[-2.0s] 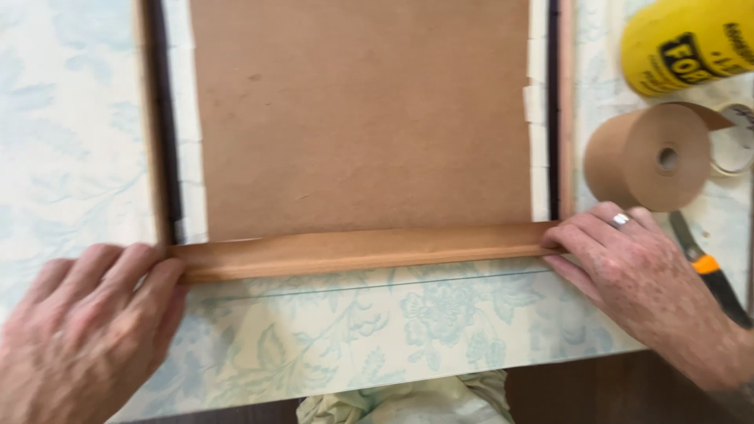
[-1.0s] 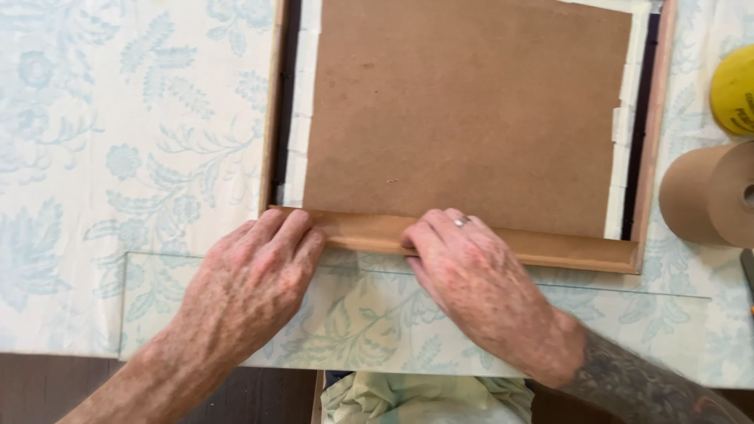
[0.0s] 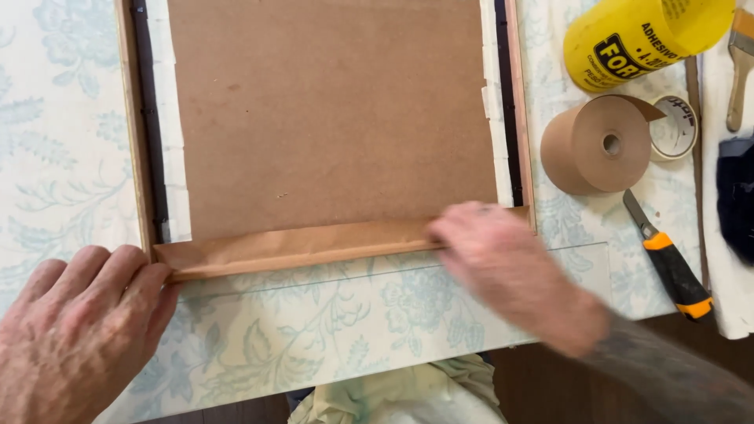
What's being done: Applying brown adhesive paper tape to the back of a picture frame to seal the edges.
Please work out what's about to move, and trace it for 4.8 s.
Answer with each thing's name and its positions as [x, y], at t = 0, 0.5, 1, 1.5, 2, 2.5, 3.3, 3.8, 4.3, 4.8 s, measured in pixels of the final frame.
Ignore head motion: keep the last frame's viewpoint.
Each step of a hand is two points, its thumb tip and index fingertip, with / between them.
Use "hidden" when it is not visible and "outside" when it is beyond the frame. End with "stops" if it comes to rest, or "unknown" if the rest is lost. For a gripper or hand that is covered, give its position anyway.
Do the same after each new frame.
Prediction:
dark navy cloth: [737, 198] [737, 198] outside outside [647, 364] [323, 199] [145, 211] [138, 216] [159, 204] [358, 188]
right hand: [438, 255]/[428, 243] [512, 238]/[516, 222] outside outside [636, 360]/[648, 341] [339, 235]/[317, 236] [173, 248]/[154, 256] [181, 246]/[142, 259] [174, 259]/[161, 262] [366, 230]/[356, 241]

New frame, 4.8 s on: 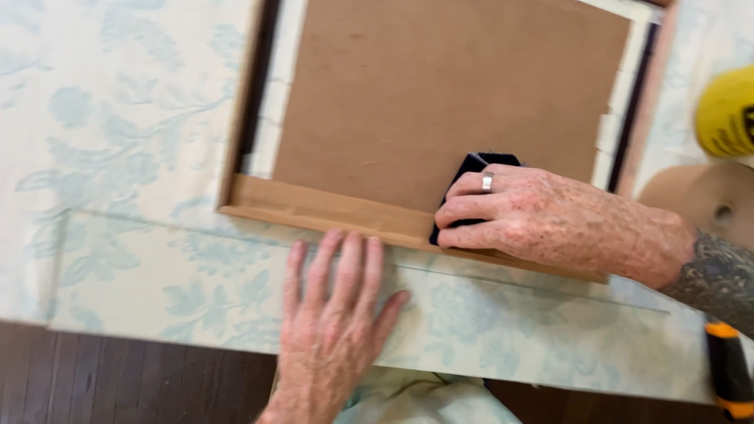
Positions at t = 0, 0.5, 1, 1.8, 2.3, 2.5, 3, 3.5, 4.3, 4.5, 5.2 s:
dark navy cloth: [469, 188] [614, 219] [629, 181] [615, 303] [510, 287] [323, 263] [271, 262] [273, 263] [206, 186] [223, 188] [536, 229]
left hand: [411, 292]/[375, 239] [414, 294]/[369, 244] [419, 308]/[369, 240] [247, 190]/[242, 110] [270, 254]/[267, 94] [253, 195]/[265, 94] [239, 162]/[267, 100] [239, 161]/[268, 100] [228, 156]/[240, 85] [224, 155]/[247, 87] [237, 163]/[279, 113]
right hand: [462, 234]/[442, 240] [638, 267]/[588, 268] [640, 248]/[610, 235] [599, 287]/[596, 265] [492, 271]/[487, 252] [310, 243]/[316, 234] [262, 236]/[265, 219] [269, 241]/[262, 211] [218, 207]/[199, 205] [235, 208]/[212, 208] [547, 257]/[513, 259]

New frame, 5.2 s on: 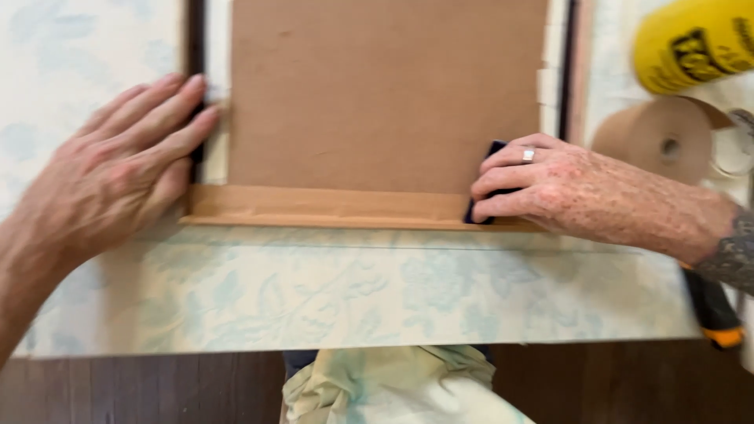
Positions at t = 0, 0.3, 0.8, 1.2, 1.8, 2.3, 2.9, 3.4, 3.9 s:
wooden picture frame with brown backing: [386, 80] [386, 80] [386, 80] [386, 80] [386, 80] [381, 49] [382, 11] [368, 32] [367, 51]
dark navy cloth: [489, 183] [574, 162] outside [745, 208] outside stops
left hand: [185, 161]/[217, 107] [193, 157]/[225, 109] [348, 211]/[392, 173] [546, 269]/[556, 202] [472, 266]/[452, 226] [426, 214]/[390, 190] [363, 172]/[330, 103] outside outside
right hand: [505, 208]/[474, 216] [580, 198]/[567, 211] outside [719, 237]/[735, 205] outside outside outside [557, 210]/[524, 144] [377, 242]/[335, 199]

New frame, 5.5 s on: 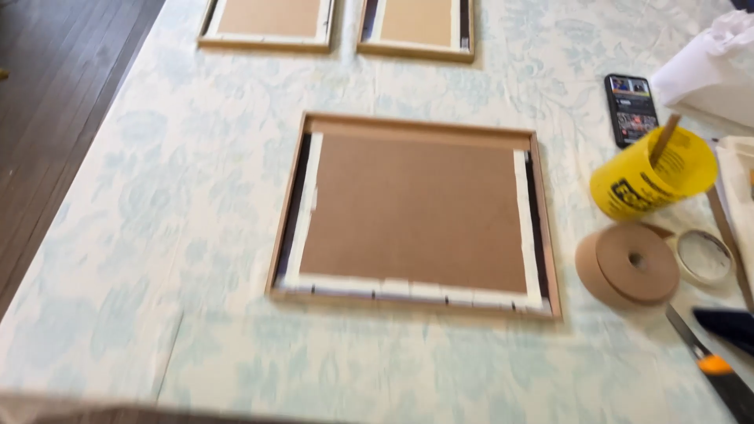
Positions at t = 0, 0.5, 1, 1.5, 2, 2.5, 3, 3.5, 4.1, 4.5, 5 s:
roll of brown paper tape: [628, 265] [628, 265] [628, 265] [628, 265] [628, 265] [634, 263] [637, 257] [635, 270] [616, 299] [542, 284] [450, 279]

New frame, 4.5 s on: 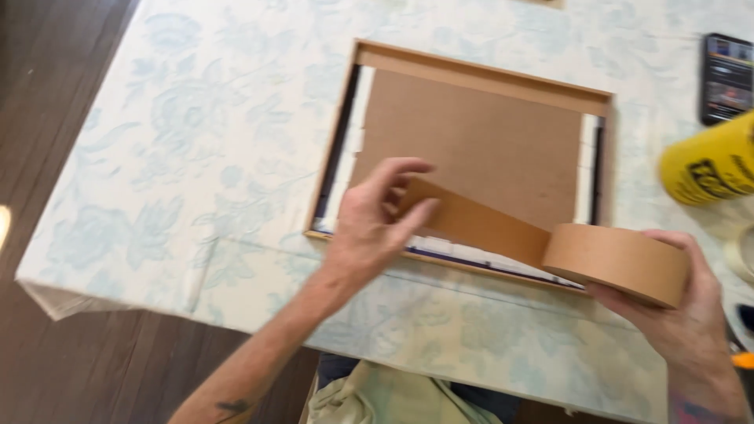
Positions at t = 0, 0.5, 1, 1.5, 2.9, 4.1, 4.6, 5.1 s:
roll of brown paper tape: [616, 264] [521, 247] [516, 249] [520, 249] hidden outside stops
left hand: [434, 204]/[432, 172] [331, 231]/[326, 219] [306, 227]/[319, 217] [311, 240]/[327, 224] [331, 243]/[332, 222] [313, 235]/[299, 239] stops
right hand: [594, 294]/[643, 241] [508, 275]/[535, 223] [509, 272]/[528, 227] [513, 275]/[534, 228] [563, 272]/[543, 245] [611, 288]/[610, 277] [610, 287]/[607, 268] [611, 267]/[609, 258]

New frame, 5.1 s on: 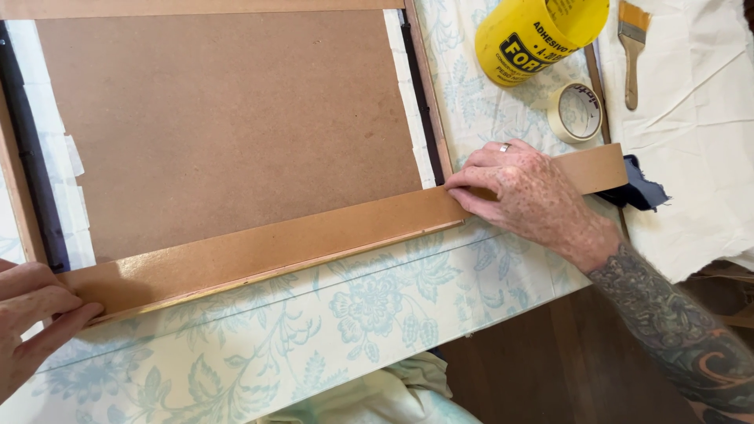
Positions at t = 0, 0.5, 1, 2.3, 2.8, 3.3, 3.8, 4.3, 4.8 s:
left hand: [99, 304]/[81, 316] [96, 306]/[77, 309] [94, 308]/[77, 311] [370, 274]/[366, 220] [377, 279]/[365, 220] [380, 281]/[367, 220] [380, 280]/[366, 220] [379, 280]/[367, 223] [394, 202]/[376, 207]
right hand: [454, 193]/[450, 183] [457, 208]/[450, 180] [457, 211]/[459, 201] [456, 192]/[455, 179] [451, 187]/[450, 177] [455, 193]/[450, 179] [458, 194]/[453, 183] [458, 197]/[454, 186] [568, 192]/[630, 128]

